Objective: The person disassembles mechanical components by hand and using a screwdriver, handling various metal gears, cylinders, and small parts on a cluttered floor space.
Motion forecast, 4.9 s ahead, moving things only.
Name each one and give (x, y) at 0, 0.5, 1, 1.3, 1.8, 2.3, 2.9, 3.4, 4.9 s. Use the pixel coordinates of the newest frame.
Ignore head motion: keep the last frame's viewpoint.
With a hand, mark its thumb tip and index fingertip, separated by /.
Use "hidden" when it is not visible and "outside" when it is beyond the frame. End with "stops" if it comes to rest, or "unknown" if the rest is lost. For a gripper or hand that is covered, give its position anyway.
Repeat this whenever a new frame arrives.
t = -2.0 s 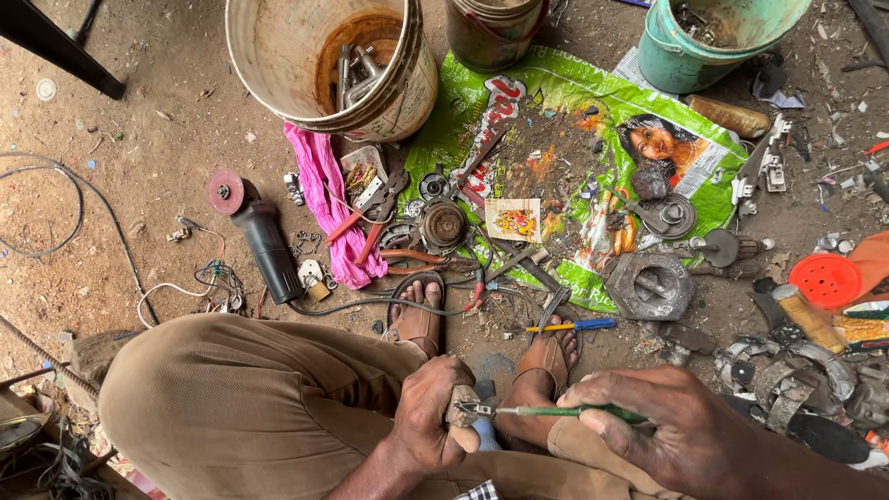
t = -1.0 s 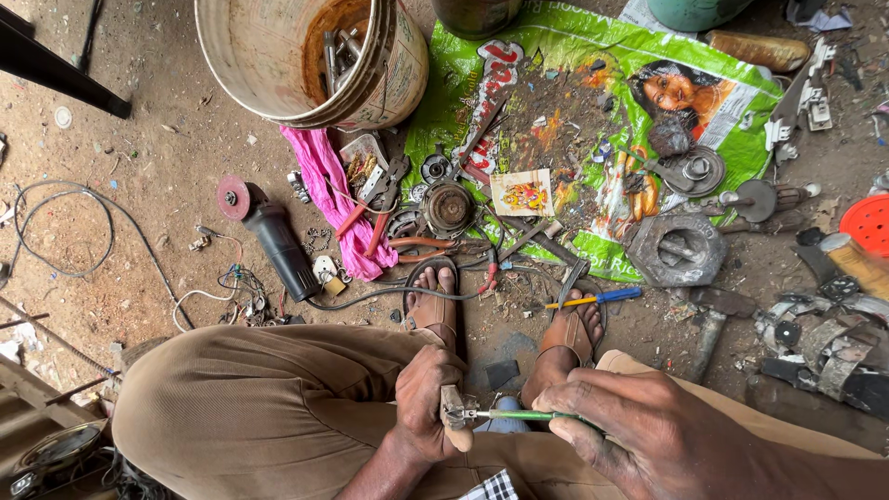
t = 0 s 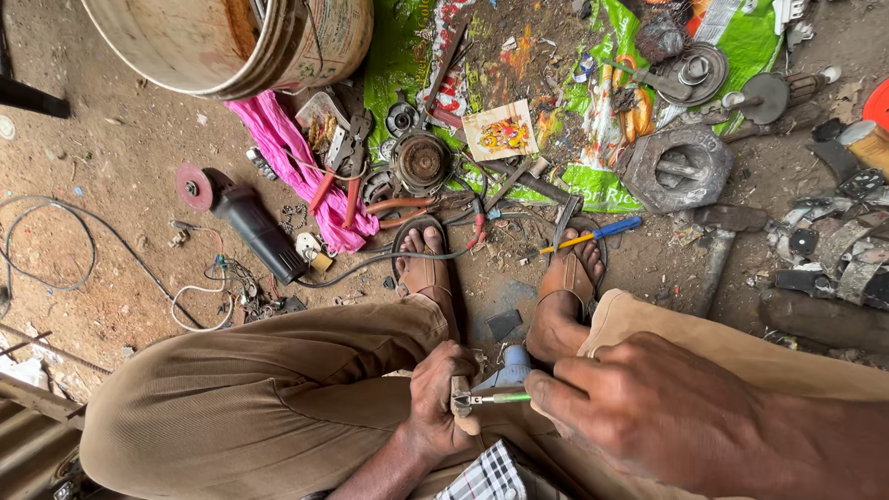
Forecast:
green-handled screwdriver: (520, 397) (541, 402) (519, 390) (525, 390) (535, 400) (546, 399) (545, 389) (542, 387) (566, 404)
pliers with pale pink handles: (460, 397) (470, 399) (469, 392) (472, 392) (483, 398) (486, 397) (497, 395) (499, 393) (511, 409)
small metal terminal piece: (465, 400) (479, 403) (476, 392) (480, 391) (494, 401) (499, 398) (508, 390) (511, 389) (522, 408)
left hand: (484, 419)/(472, 380) (494, 414)/(475, 376) (492, 414)/(476, 375) (498, 412)/(476, 373) (508, 410)/(475, 376) (513, 416)/(483, 378) (519, 414)/(491, 380) (523, 421)/(494, 388) (533, 431)/(497, 388)
right hand: (583, 423)/(546, 392) (557, 419)/(556, 403) (572, 413)/(530, 359) (586, 418)/(562, 379) (552, 417)/(572, 421) (572, 413)/(559, 383) (604, 410)/(561, 365) (604, 403)/(561, 358) (618, 428)/(593, 396)

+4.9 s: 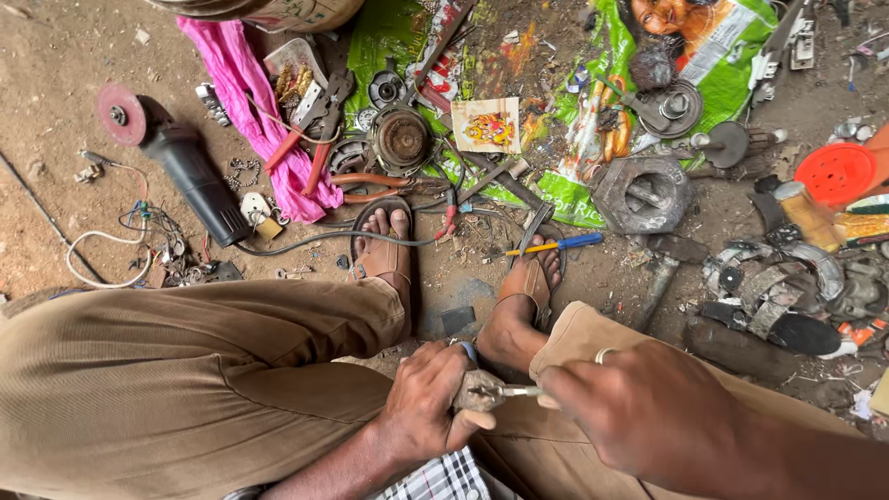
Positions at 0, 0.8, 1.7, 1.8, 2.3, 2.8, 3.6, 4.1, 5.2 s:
small metal terminal piece: (488, 392) (489, 402) (487, 389) (483, 397) (494, 409) (493, 410) (480, 402) (485, 386) (492, 394)
right hand: (578, 418)/(557, 386) (581, 425)/(554, 396) (587, 414)/(560, 367) (575, 422)/(558, 381) (552, 419)/(563, 418) (552, 424)/(571, 423) (552, 421)/(549, 408) (571, 425)/(544, 374) (589, 425)/(560, 382)

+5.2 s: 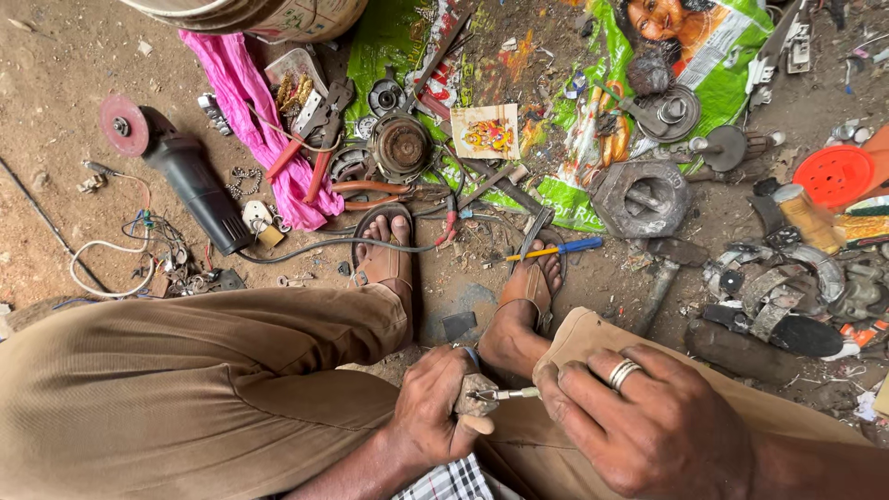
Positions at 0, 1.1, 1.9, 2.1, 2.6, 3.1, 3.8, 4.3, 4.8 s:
green-handled screwdriver: (529, 393) (525, 384) (521, 381) (520, 382) (553, 376) (552, 367) (539, 364) (537, 371) (534, 390)
pliers with pale pink handles: (475, 396) (471, 387) (472, 386) (474, 385) (477, 385) (463, 377) (456, 369) (451, 370) (459, 364)
small metal terminal piece: (488, 396) (483, 386) (485, 383) (487, 382) (492, 381) (471, 370) hidden hidden hidden
left hand: (491, 420)/(469, 379) (491, 408)/(467, 371) (493, 409)/(468, 375) (495, 408)/(468, 372) (499, 410)/(471, 374) (495, 398)/(468, 370) (503, 376)/(493, 374) stops
right hand: (585, 424)/(556, 382) (586, 419)/(545, 370) (565, 405)/(533, 358) (568, 411)/(531, 363) (530, 402)/(523, 357) (523, 392)/(523, 370) (528, 388)/(530, 361) (531, 388)/(530, 359) (530, 397)/(524, 366)

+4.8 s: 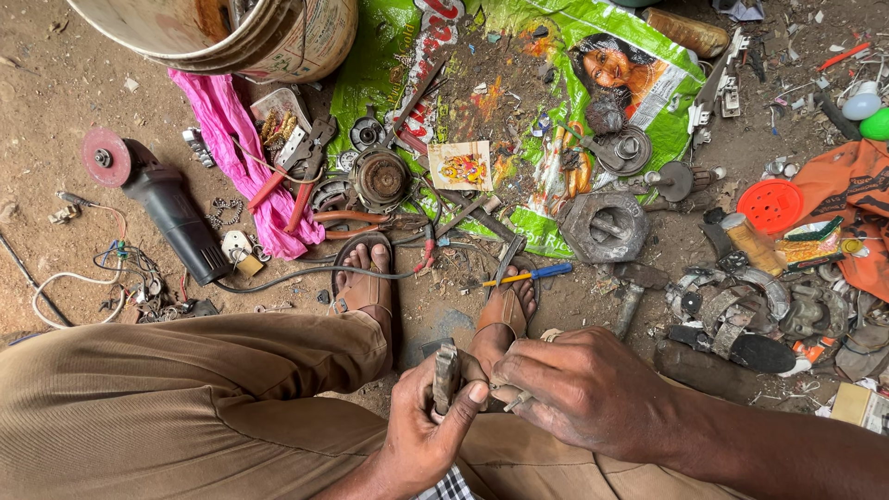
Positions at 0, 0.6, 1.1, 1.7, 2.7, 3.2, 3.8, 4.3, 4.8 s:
green-handled screwdriver: (517, 403) (507, 385) (564, 343) (529, 348) hidden hidden hidden hidden hidden
pliers with pale pink handles: (446, 382) (449, 369) (450, 373) (471, 383) (446, 343) (410, 303) (419, 292) (405, 223) (405, 223)
left hand: (484, 387)/(478, 389) (483, 376)/(483, 386) (477, 372)/(483, 387) (491, 406)/(507, 395) (447, 375)/(460, 340) (409, 341)/(406, 295) (408, 330)/(403, 295) (493, 140)/(497, 130) (493, 148)/(504, 137)
right hand: (514, 411)/(507, 379) (510, 397)/(493, 365) (535, 354)/(522, 338) (500, 372)/(475, 333) outside/(435, 10) unknown

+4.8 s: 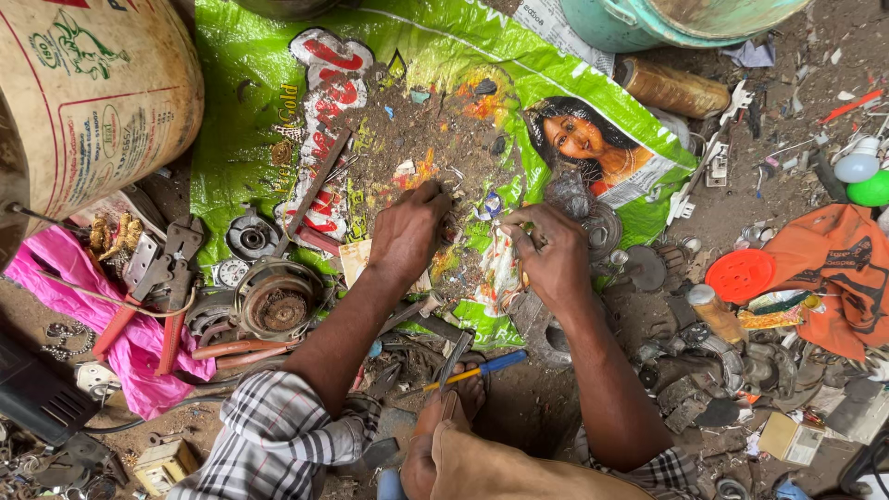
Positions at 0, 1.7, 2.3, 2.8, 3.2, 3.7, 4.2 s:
small colourful picture card: (361, 262) (361, 262) (361, 262) (358, 284) (347, 318) (350, 305) (362, 298)
left hand: (435, 223)/(446, 207) (365, 218)/(353, 186) (326, 181)/(311, 146) (415, 277)/(427, 234) (396, 295)/(412, 262) (419, 298)/(416, 267) (449, 357)/(445, 340)

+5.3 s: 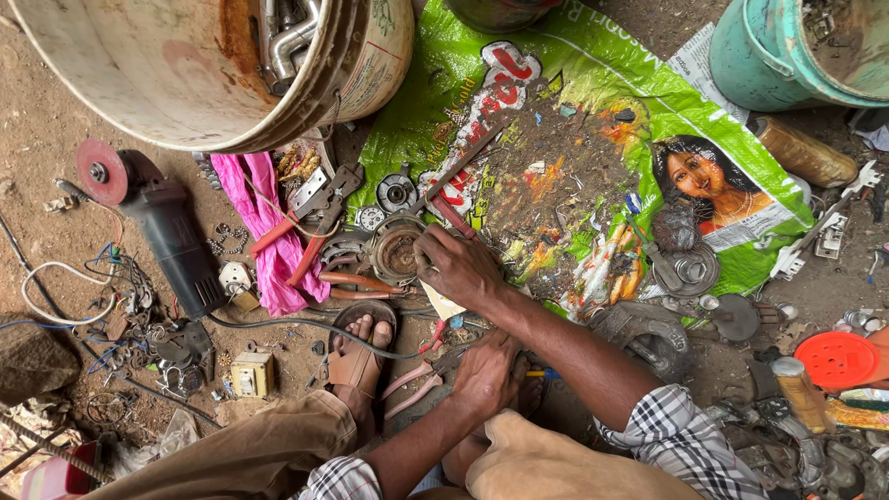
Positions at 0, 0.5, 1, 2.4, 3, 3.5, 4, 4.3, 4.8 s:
green-handled screwdriver: hidden hidden (721, 178) (671, 308) stops
round rusty metal motor part: (400, 251) (400, 251) (400, 251) (522, 306) (528, 246) (538, 228) (534, 238) (498, 260) (507, 262)
small colourful picture card: (444, 299) (444, 299) (444, 299) (444, 299) (458, 283) (474, 324) (462, 330) (454, 345) (457, 340)
left hand: (520, 365)/(521, 343) (517, 368)/(518, 343) (465, 296)/(458, 278) (502, 292)/(503, 279) (466, 329)/(483, 289) (463, 339)/(470, 298) (464, 306)/(468, 264) (462, 338)/(451, 300) (467, 282)/(464, 262)
right hand: (421, 257)/(424, 250) (416, 260)/(420, 251) (830, 131)/(773, 130) (508, 333)/(551, 262) (510, 272)/(519, 207) (512, 258)/(522, 192) (518, 273)/(523, 204) (485, 283)/(486, 223) (498, 288)/(496, 220)

